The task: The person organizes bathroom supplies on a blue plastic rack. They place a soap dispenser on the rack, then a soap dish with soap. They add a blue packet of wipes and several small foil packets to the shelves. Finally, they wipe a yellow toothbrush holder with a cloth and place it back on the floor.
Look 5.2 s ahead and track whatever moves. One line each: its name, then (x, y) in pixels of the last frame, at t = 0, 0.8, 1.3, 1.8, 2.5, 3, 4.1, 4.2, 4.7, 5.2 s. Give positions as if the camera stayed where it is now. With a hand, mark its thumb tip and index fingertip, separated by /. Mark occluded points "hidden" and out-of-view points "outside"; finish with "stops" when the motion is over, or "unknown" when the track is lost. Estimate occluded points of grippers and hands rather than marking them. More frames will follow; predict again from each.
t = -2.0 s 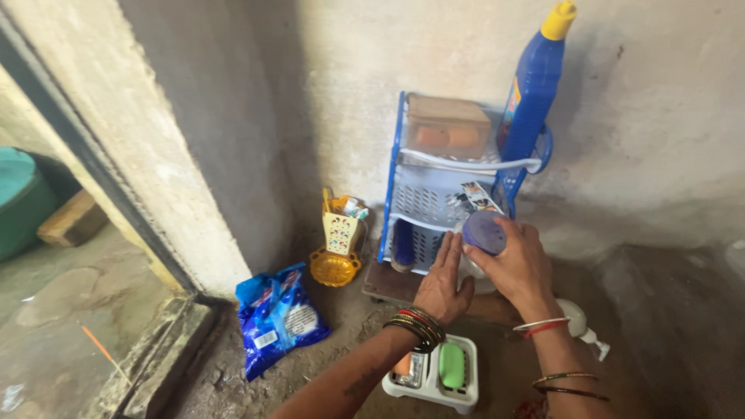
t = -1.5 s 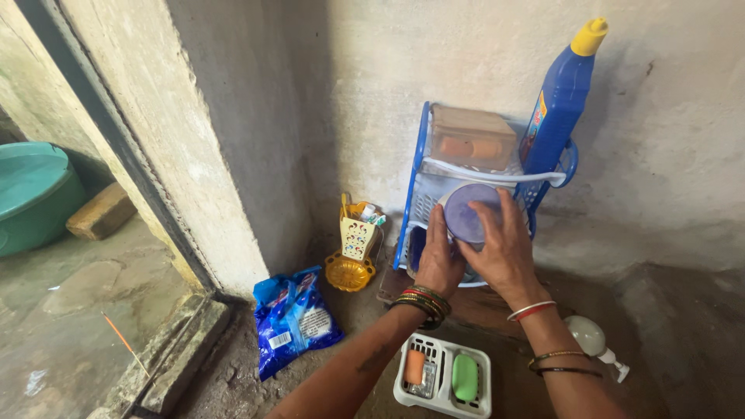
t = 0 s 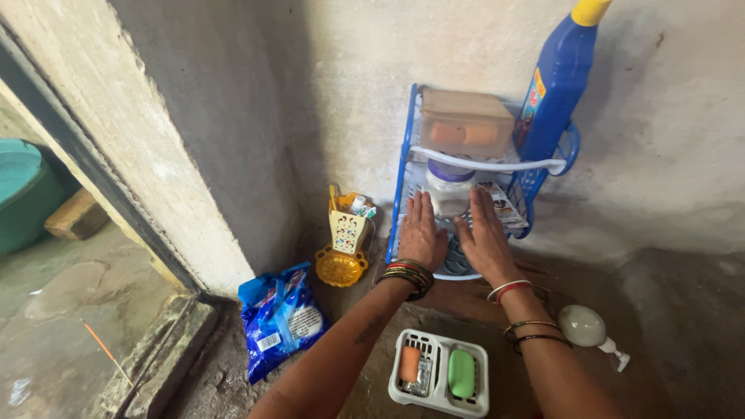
clear jar with purple lid: (449, 190) (443, 186) (429, 184) stops
left hand: (441, 233)/(422, 192) (435, 229)/(416, 192) (431, 235)/(413, 198) (445, 267)/(429, 225) (482, 280)/(476, 238) (510, 287)/(504, 251) (547, 310)/(557, 271) (547, 309)/(558, 272) (555, 314)/(563, 281) (560, 320)/(568, 291)
right hand: (456, 219)/(476, 188) (449, 206)/(470, 184) (454, 213)/(470, 189) (457, 244)/(474, 216) (493, 270)/(508, 243) (522, 280)/(541, 252) (570, 312)/(595, 289) (575, 313)/(600, 291) (583, 330)/(610, 306) (575, 336)/(600, 308)

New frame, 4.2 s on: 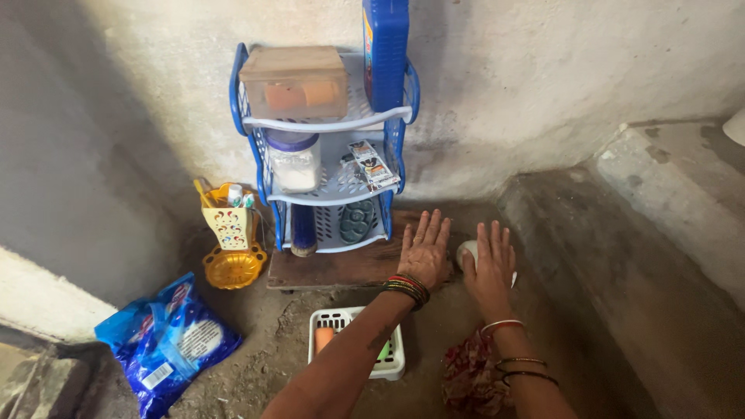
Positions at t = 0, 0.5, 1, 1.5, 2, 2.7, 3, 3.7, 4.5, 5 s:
round pump soap dispenser: (468, 253) (468, 253) (468, 253) (468, 253) (467, 249) (429, 228) (419, 224) (413, 221) stops
left hand: (443, 254)/(445, 217) (452, 256)/(453, 223) (460, 260)/(462, 231) (454, 259)/(454, 232) (452, 248)/(440, 223) (407, 223)/(425, 225) (391, 225)/(417, 221) (405, 255)/(397, 233) (382, 266)/(375, 230) (333, 310)/(330, 274)
right hand: (466, 250)/(483, 224) (479, 262)/(495, 235) (476, 269)/(490, 238) (466, 274)/(475, 236) (462, 274)/(469, 237) (423, 257)/(439, 213) (422, 235)/(435, 209) (404, 234)/(427, 208) (399, 246)/(426, 215) (353, 300)/(363, 256)

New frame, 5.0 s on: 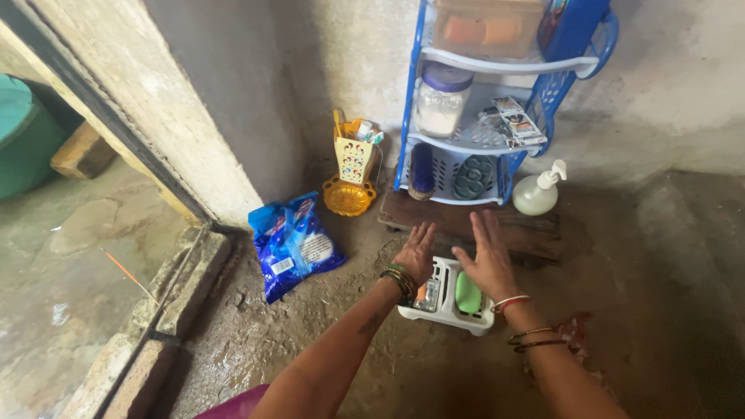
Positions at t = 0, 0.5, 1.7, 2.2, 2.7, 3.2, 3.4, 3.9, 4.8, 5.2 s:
round pump soap dispenser: (536, 193) (536, 193) (536, 193) (536, 193) (536, 193) (536, 193) (536, 193) (536, 193) (531, 191) (576, 169)
white soap dish with soap bars: (448, 294) (448, 294) (450, 287) (506, 264) (533, 247) (529, 238) (526, 239) (527, 244) (524, 245) (539, 242)
left hand: (426, 257)/(431, 224) (427, 272)/(430, 240) (439, 269)/(438, 242) (483, 257)/(476, 225) (514, 260)/(499, 225) (515, 260)/(501, 221) (510, 271)/(498, 225) (505, 278)/(508, 230) (509, 275)/(507, 265) (523, 274)/(525, 267)
right hand: (454, 251)/(476, 213) (440, 269)/(450, 239) (457, 287)/(467, 262) (515, 263)/(522, 242) (544, 249)/(548, 227) (537, 242)/(546, 218) (528, 247)/(542, 218) (531, 249)/(536, 222) (524, 187)/(533, 182) (575, 167)/(589, 158)

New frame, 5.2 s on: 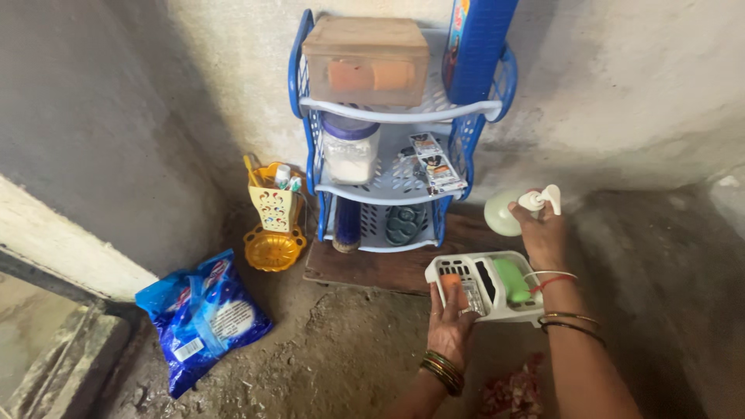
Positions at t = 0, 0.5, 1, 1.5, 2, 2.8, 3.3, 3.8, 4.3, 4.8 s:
round pump soap dispenser: (510, 212) (532, 230) (523, 248) (532, 250) (544, 267) (547, 301) stops
white soap dish with soap bars: (485, 287) (488, 272) (476, 260) (483, 260) (481, 253) (487, 260) (481, 254) (485, 250) (482, 250) (477, 253)
left hand: (473, 322)/(475, 314) (477, 315)/(488, 295) (479, 299)/(465, 261) (499, 306)/(487, 241) (501, 295)/(494, 242) (472, 276)/(456, 235) (481, 293)/(457, 256) (482, 278)/(466, 235) (455, 312)/(462, 274) (444, 299)/(452, 266)
right hand: (512, 205)/(525, 193) (534, 225)/(548, 213) (519, 244)/(530, 234) (526, 245)/(537, 236) (537, 260)/(551, 250) (504, 278)/(507, 277) (506, 258)/(512, 249) (504, 246)/(514, 234) (486, 266)/(505, 249) (487, 262)/(495, 251)

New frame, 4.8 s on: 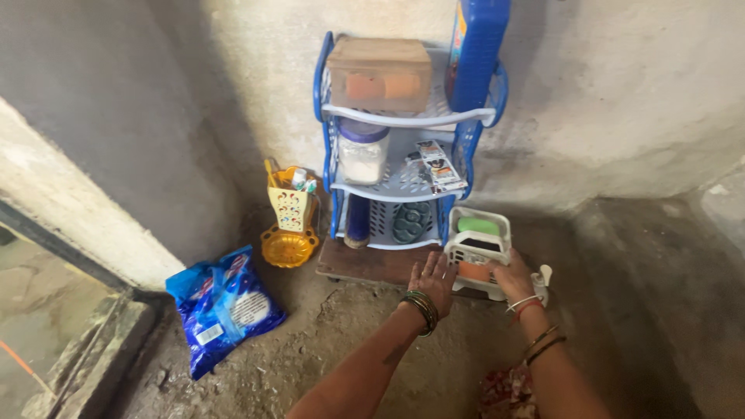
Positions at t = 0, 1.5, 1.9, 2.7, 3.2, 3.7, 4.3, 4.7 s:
round pump soap dispenser: (539, 287) (539, 287) (539, 287) (541, 292) (550, 296) (527, 236) (426, 196) (412, 192)
left hand: (445, 294)/(454, 263) (455, 297)/(456, 261) (506, 286)/(503, 247) (526, 307)/(521, 266) (537, 310)/(528, 267) (511, 264)/(495, 211) (433, 226)/(405, 175) (413, 220)/(389, 177)
right hand: (488, 260)/(496, 251) (504, 264)/(527, 244) (531, 250)/(550, 227) (526, 307)/(537, 286) (538, 288)/(547, 281) (521, 231)/(530, 217) (432, 222)/(438, 176) (414, 218)/(425, 179)

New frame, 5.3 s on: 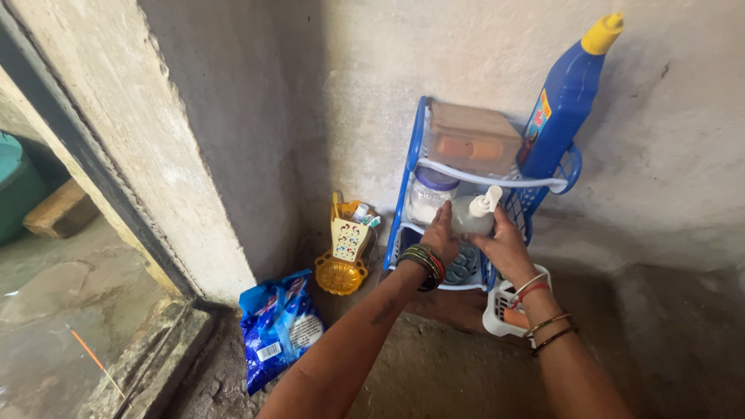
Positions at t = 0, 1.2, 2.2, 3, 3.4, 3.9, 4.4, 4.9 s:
round pump soap dispenser: (474, 216) (495, 83) (479, 84) (476, 92) stops
left hand: (451, 238)/(443, 201) (460, 101)/(456, 73) (444, 113)/(441, 83) (395, 172)/(389, 141) (343, 210)/(337, 189) (298, 284)/(291, 270) (283, 300)/(262, 286) (275, 311)/(232, 314)
right hand: (465, 236)/(479, 205) (488, 95)/(495, 59) (489, 92)/(504, 62) (419, 166)/(439, 128) (360, 217)/(373, 183) (320, 277)/(325, 248) (308, 292)/(310, 264) (303, 305)/(304, 277)

